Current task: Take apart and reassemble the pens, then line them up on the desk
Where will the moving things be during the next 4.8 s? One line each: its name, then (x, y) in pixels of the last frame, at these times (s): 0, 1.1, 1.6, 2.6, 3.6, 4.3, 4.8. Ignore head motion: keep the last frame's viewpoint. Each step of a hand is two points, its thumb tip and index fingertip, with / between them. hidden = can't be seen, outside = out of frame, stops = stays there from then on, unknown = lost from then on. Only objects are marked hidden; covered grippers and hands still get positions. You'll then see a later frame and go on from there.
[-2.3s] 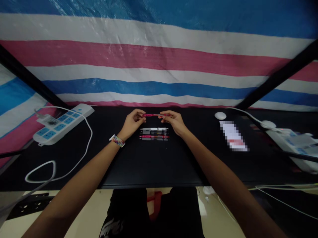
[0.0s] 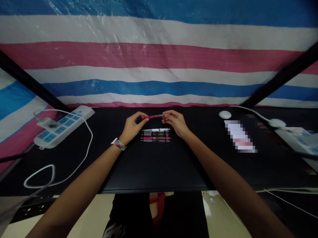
red pen: (156, 116) (152, 112) (152, 114) (151, 113) (152, 114) (155, 114) (155, 126)
right hand: (163, 115)/(163, 114) (163, 112)/(159, 109) (168, 112)/(163, 111) (168, 111)/(163, 110) (169, 111)/(163, 109) (166, 112)/(162, 109) (163, 124)/(160, 123)

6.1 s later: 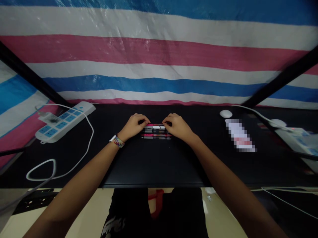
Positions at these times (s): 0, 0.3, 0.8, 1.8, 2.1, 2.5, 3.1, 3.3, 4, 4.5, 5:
black pen: (157, 138) (157, 138) (157, 138) (156, 136) (155, 126) (156, 116) (156, 116) (156, 116) (156, 116) (156, 114) (155, 114)
left hand: (147, 122)/(150, 124) (146, 122)/(150, 124) (146, 121)/(150, 124) (146, 114)/(149, 115) (155, 121)/(152, 126) (148, 114)/(147, 118) (147, 113)/(143, 122) (147, 112)/(142, 122) (150, 119)/(154, 116) (146, 112)/(146, 118) (146, 110)/(145, 118)
right hand: (165, 123)/(162, 125) (165, 123)/(162, 125) (163, 122)/(163, 125) (152, 136)/(153, 138) (157, 125)/(156, 124) (164, 116)/(162, 115) (164, 115)/(163, 114) (163, 116)/(162, 114) (163, 115)/(162, 114) (165, 114)/(164, 111) (166, 113)/(165, 111)

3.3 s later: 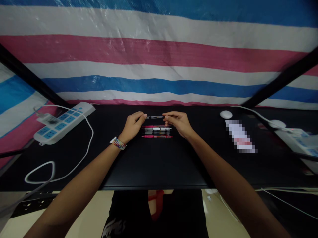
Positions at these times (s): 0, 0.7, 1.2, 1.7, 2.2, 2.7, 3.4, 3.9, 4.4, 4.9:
black pen: (156, 117) (157, 117) (156, 115) (155, 115) (158, 111) (160, 109) (156, 114) stops
left hand: (147, 113)/(142, 123) (150, 120)/(154, 117) (147, 113)/(147, 119) (146, 111)/(145, 119) (143, 111)/(142, 110) (140, 111)/(141, 108) (143, 110)/(142, 121) (147, 115)/(145, 107) (148, 115)/(146, 104) (147, 114)/(147, 116)
right hand: (163, 117)/(163, 115) (164, 116)/(163, 115) (165, 115)/(164, 113) (167, 114)/(165, 112) (169, 112)/(168, 110) (172, 110)/(171, 109) (166, 115)/(165, 112) stops

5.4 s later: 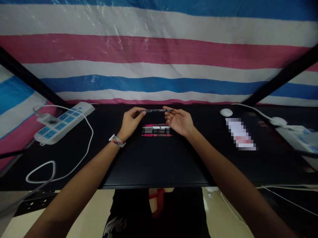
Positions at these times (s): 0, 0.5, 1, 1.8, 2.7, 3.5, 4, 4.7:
black pen: (156, 110) (157, 110) (157, 114) (154, 115) (155, 114) (156, 116) (156, 118) (157, 123)
left hand: (146, 112)/(147, 110) (147, 112)/(147, 111) (147, 113)/(147, 119) (150, 117)/(148, 116) (150, 116)/(149, 118) (150, 118)/(150, 118) (149, 119)/(149, 118) (147, 122)/(151, 122)
right hand: (172, 110)/(164, 107) (171, 108)/(165, 106) (165, 110)/(163, 110) (166, 110)/(163, 109) (166, 112)/(162, 111) (164, 113)/(162, 113) (165, 118)/(163, 115) (168, 121)/(163, 122)

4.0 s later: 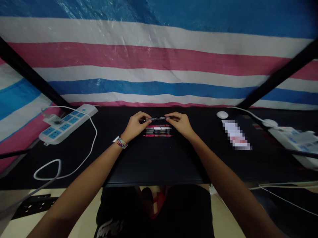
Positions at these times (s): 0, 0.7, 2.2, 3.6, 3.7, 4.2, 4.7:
red pen: (158, 136) (158, 136) (158, 136) (157, 122) (158, 121) (158, 115) (159, 115)
left hand: (150, 120)/(151, 119) (148, 123)/(152, 123) (147, 115)/(151, 119) (156, 120)/(155, 123) (155, 120)/(155, 121) (149, 114)/(148, 121) (150, 113)/(150, 118)
right hand: (166, 119)/(164, 116) (168, 122)/(164, 123) (161, 123)/(160, 126) (159, 122)/(158, 123) (160, 120)/(161, 122) (166, 114)/(167, 114) (167, 114)/(168, 112)

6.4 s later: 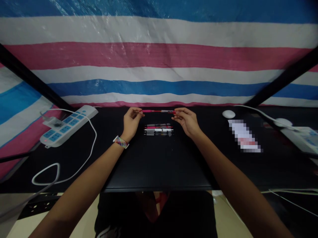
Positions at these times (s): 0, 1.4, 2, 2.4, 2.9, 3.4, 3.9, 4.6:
left hand: (142, 112)/(141, 111) (141, 111)/(140, 110) (148, 113)/(148, 116) (150, 112)/(149, 119) (149, 112)/(147, 123) (149, 113)/(150, 116) (147, 112)/(151, 115) (149, 120)/(150, 111)
right hand: (174, 111)/(175, 110) (179, 111)/(179, 109) (172, 114)/(172, 112) (171, 114)/(172, 112) (171, 114)/(172, 112) (172, 114)/(172, 113) (170, 115)/(171, 113) (169, 115)/(170, 112)

